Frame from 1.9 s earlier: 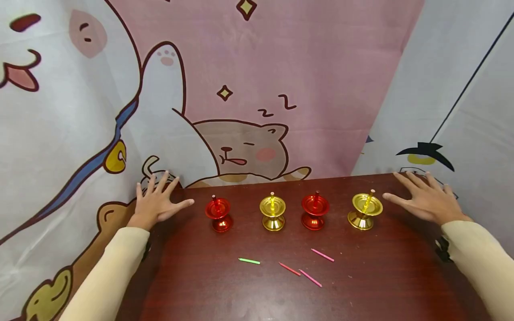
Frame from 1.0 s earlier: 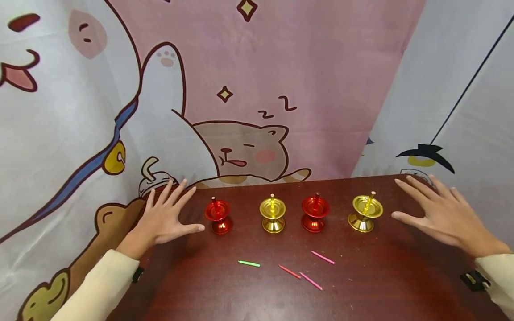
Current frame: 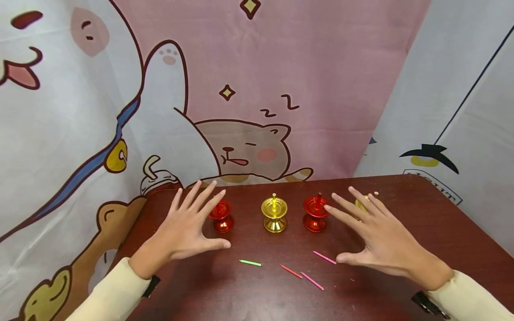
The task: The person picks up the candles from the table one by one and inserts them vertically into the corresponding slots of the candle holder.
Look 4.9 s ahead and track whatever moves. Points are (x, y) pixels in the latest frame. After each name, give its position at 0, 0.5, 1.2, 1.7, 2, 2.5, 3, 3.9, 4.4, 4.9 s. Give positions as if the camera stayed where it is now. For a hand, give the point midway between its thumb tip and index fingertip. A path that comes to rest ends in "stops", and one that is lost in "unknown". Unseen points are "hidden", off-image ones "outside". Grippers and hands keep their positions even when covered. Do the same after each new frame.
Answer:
green candle: (251, 262) (251, 262) (251, 262) (251, 262) (250, 262) (250, 263) (249, 264) (241, 246) (235, 225) (232, 205)
left hand: (233, 217) (232, 206) (220, 202) (225, 207) (226, 208) (231, 209) (234, 210) stops
right hand: (336, 233) (300, 251) (267, 251) (261, 262) (261, 264) (263, 266) (266, 267) (255, 254) (244, 233) (240, 213)

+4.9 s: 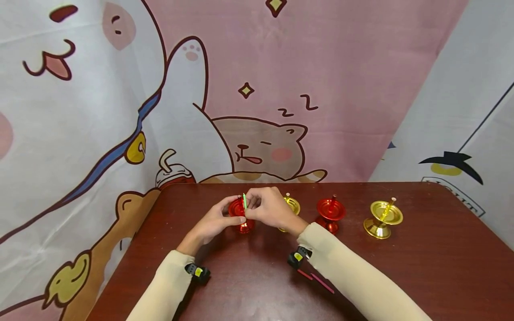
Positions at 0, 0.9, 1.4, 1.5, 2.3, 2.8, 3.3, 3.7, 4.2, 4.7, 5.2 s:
green candle: (245, 202) (242, 187) (240, 188) stops
left hand: (248, 208) (248, 209) (249, 209) (248, 208) (249, 209) (248, 208) (248, 209) (247, 207) (245, 205) (244, 215) (276, 215)
right hand: (253, 210) (246, 193) (245, 194) (246, 194) (246, 195) (245, 196) (255, 208) (279, 226) (316, 248) (344, 262) (348, 268)

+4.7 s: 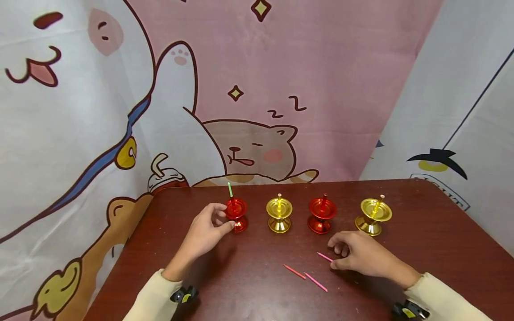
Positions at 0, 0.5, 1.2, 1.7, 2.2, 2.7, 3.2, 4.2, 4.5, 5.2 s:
pink candle: (326, 258) (326, 258) (328, 258) (326, 259) (322, 256) (309, 245) (295, 222) (284, 184) stops
left hand: (236, 217) (268, 216) (283, 208) stops
right hand: (336, 260) (340, 265) (340, 265) (339, 266) (336, 261) (321, 250) (305, 231) (287, 190) stops

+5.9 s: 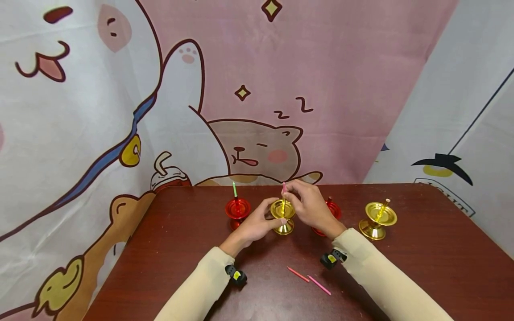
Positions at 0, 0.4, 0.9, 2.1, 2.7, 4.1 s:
pink candle: (320, 285) (320, 285) (320, 285) (319, 284) (322, 284) (334, 259)
left hand: (289, 211) (289, 211) (284, 210) (284, 232) (320, 233) (334, 209)
right hand: (290, 195) (290, 196) (305, 225) (330, 287) (336, 288) (347, 265)

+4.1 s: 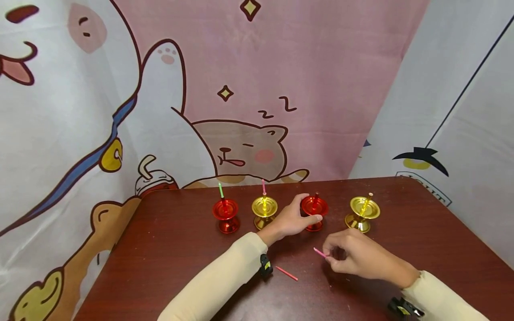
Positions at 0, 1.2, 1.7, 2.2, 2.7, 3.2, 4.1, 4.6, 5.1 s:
pink candle: (321, 254) (315, 182) (311, 185) stops
right hand: (333, 260) (318, 191) (316, 193) (315, 193) (313, 192) (311, 190) (321, 228) (309, 266) (296, 278)

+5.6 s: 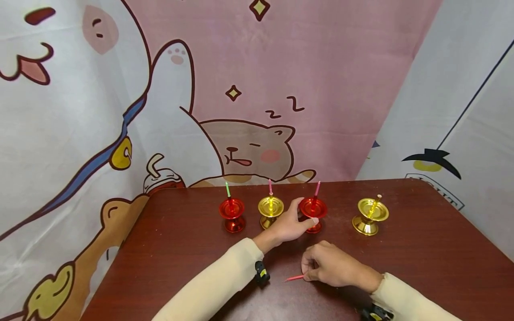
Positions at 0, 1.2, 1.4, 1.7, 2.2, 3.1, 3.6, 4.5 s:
red candle: (296, 277) (378, 238) (387, 226) (389, 216) (378, 215) (369, 195) (361, 190) (360, 191)
gold candle holder: (370, 215) (370, 215) (370, 215) (372, 215) (360, 215) (352, 216) stops
left hand: (317, 210) (335, 240) (342, 239) (350, 234) (354, 226) (355, 213) stops
right hand: (311, 280) (390, 249) (396, 235) (396, 224) (385, 224) (374, 204) (367, 196) (366, 197)

